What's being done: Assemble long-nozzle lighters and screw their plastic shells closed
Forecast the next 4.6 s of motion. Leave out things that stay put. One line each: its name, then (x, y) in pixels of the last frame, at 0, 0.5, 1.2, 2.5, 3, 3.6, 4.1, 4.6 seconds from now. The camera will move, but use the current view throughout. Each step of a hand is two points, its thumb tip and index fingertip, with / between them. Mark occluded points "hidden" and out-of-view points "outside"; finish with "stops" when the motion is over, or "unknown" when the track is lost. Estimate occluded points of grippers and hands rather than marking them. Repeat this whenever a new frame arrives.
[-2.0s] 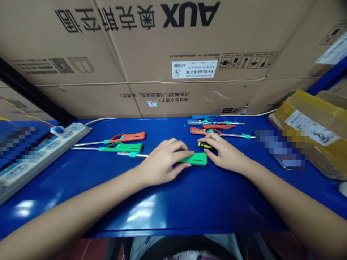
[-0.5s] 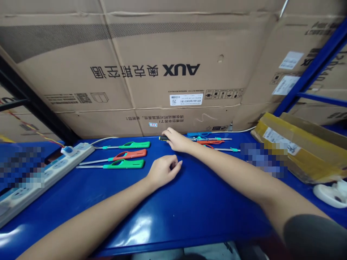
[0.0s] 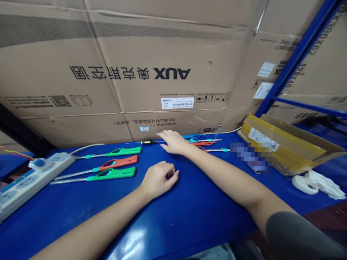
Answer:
orange lighter shell half: (197, 149) (195, 150) (198, 151) (196, 153) (181, 165) stops
lighter mechanism with metal nozzle, wires and gas tank: (208, 150) (205, 150) (207, 151) (206, 153) (190, 165) stops
small teal plastic trigger: hidden (198, 149) (197, 150) (195, 153) (179, 164) stops
left hand: (177, 172)/(171, 178) (178, 171)/(177, 174) (189, 155)/(188, 151) (188, 159)/(187, 154) (188, 168)/(186, 162) stops
right hand: (162, 145)/(157, 137) (205, 153)/(205, 149) (209, 151)/(208, 153) (209, 153)/(206, 155) (194, 164)/(192, 164) (195, 163)/(194, 166) stops

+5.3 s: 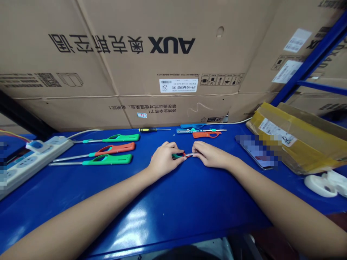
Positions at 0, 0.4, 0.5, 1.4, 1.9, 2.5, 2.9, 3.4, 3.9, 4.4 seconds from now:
orange lighter shell half: (173, 155) (173, 156) (173, 156) (172, 157) (173, 160) (175, 161) (174, 161) (168, 162) (159, 164) (158, 165)
lighter mechanism with metal nozzle, wires and gas tank: (187, 155) (187, 156) (187, 155) (189, 155) (190, 157) (193, 158) (192, 159) (187, 162) (179, 164) (178, 164)
small teal plastic trigger: (175, 156) (175, 157) (175, 156) (181, 155) (183, 155) (191, 147) stops
left hand: (185, 158)/(185, 152) (185, 158)/(185, 153) (185, 158)/(185, 153) (170, 163)/(170, 156) (171, 164)/(173, 159) (171, 164)/(175, 159) (168, 159)/(171, 156) (171, 163)/(173, 155) (178, 166)/(180, 163) (177, 166)/(178, 164)
right hand: (194, 155)/(195, 156) (194, 155)/(195, 157) (194, 155)/(195, 157) (189, 155)/(191, 154) (188, 154)/(189, 158) (195, 148)/(196, 148) (197, 160)/(200, 160) (190, 163)/(192, 166) (183, 165)/(186, 166) (183, 164)/(185, 167)

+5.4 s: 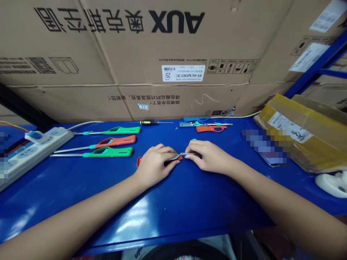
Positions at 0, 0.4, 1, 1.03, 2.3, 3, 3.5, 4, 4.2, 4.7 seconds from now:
orange lighter shell half: (159, 160) (164, 160) (164, 158) (164, 158) (166, 159) (165, 161) (165, 161) (170, 164) (178, 166) (179, 167)
lighter mechanism with metal nozzle, wires and gas tank: (181, 155) (181, 154) (182, 149) (182, 150) (183, 144) (180, 149) (182, 147) stops
left hand: (179, 160)/(181, 158) (176, 161)/(179, 156) (165, 158)/(167, 158) (165, 158)/(166, 158) (171, 161)/(169, 154) (164, 149)/(166, 147) (165, 153)/(162, 150) (173, 168)/(169, 162) (179, 170)/(176, 162) (162, 151)/(162, 149)
right hand: (187, 155)/(188, 158) (188, 157)/(186, 155) (190, 150)/(187, 152) (190, 150)/(187, 152) (193, 147)/(187, 144) (188, 151)/(186, 150) (192, 149)/(190, 145) (190, 164)/(193, 164) (197, 165)/(201, 167) (208, 136)/(212, 141)

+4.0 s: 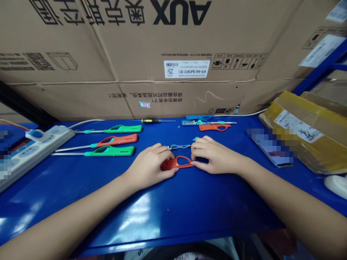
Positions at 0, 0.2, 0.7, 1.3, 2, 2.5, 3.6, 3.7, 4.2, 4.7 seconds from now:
orange lighter shell half: (172, 164) (181, 166) (184, 167) stops
lighter mechanism with metal nozzle, wires and gas tank: (184, 147) (184, 147) (186, 146) (187, 146) (186, 147) (186, 148) (187, 146) (187, 146) (186, 151) (187, 154)
small teal plastic trigger: (196, 139) (196, 139) (196, 139) (196, 139) (202, 135) hidden (202, 137) stops
left hand: (176, 168)/(172, 162) (182, 170)/(179, 162) (164, 150)/(164, 148) (165, 151)/(165, 148) (169, 152)/(170, 149) (171, 152)/(170, 149) (173, 154)/(176, 152) (175, 158)/(176, 153) (172, 154)/(172, 152) (170, 153)/(174, 147)
right hand: (194, 164)/(196, 164) (201, 165)/(205, 167) (212, 135)/(216, 140) (204, 138)/(207, 140) (207, 138)/(207, 139) (192, 149)/(192, 146) (194, 146)/(190, 150) (194, 146)/(190, 149) (195, 153)/(193, 153) (196, 157)/(195, 157)

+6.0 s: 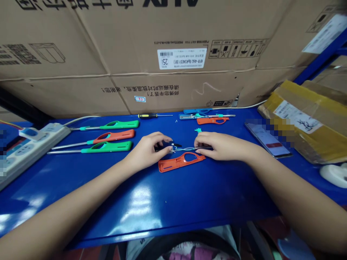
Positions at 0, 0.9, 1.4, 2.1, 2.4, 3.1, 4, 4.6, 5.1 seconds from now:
lighter mechanism with metal nozzle, wires and gas tank: (188, 149) (192, 152) (192, 155) (193, 156) (193, 157) (190, 157) stops
small teal plastic trigger: (198, 131) (198, 131) (198, 131) (200, 133) (195, 135) (186, 154) stops
left hand: (173, 148)/(174, 142) (177, 151)/(179, 151) (179, 155)/(179, 154) (176, 156)/(181, 154) (176, 155)/(179, 153) (178, 155)/(179, 153) (180, 154)/(177, 152) (180, 153)/(177, 150) (180, 152)/(176, 149)
right hand: (199, 152)/(198, 151) (202, 155)/(204, 155) (204, 157)/(207, 158) (200, 136)/(202, 133) (195, 138)/(197, 136) (189, 159)/(187, 155) (187, 156)/(184, 155) stops

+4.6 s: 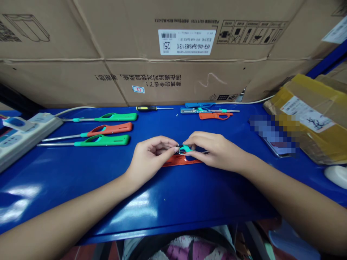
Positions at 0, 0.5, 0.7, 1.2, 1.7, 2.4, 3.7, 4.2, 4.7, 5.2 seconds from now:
lighter mechanism with metal nozzle, wires and gas tank: (191, 153) (191, 153) (190, 152) (190, 153) (191, 152) (191, 153) (195, 161) stops
small teal plastic trigger: (185, 149) (185, 148) (185, 148) (184, 149) (185, 149) (186, 151) (191, 153) (187, 157) (190, 156) (190, 156)
left hand: (181, 149)/(177, 146) (181, 148)/(176, 144) (180, 149)/(177, 145) (180, 150)/(175, 146) (181, 152)/(179, 147) (182, 151)/(178, 146) (173, 170)/(176, 161) (171, 164)/(176, 155) (179, 157)/(182, 154) (179, 156)/(182, 154)
right hand: (188, 153)/(184, 151) (188, 155)/(183, 151) (189, 151)/(183, 149) (189, 153)/(184, 151) (186, 154)/(182, 149) (186, 156)/(180, 151) (192, 158)/(186, 152) (189, 155)/(185, 160) (197, 154)/(195, 158) (202, 156)/(198, 159)

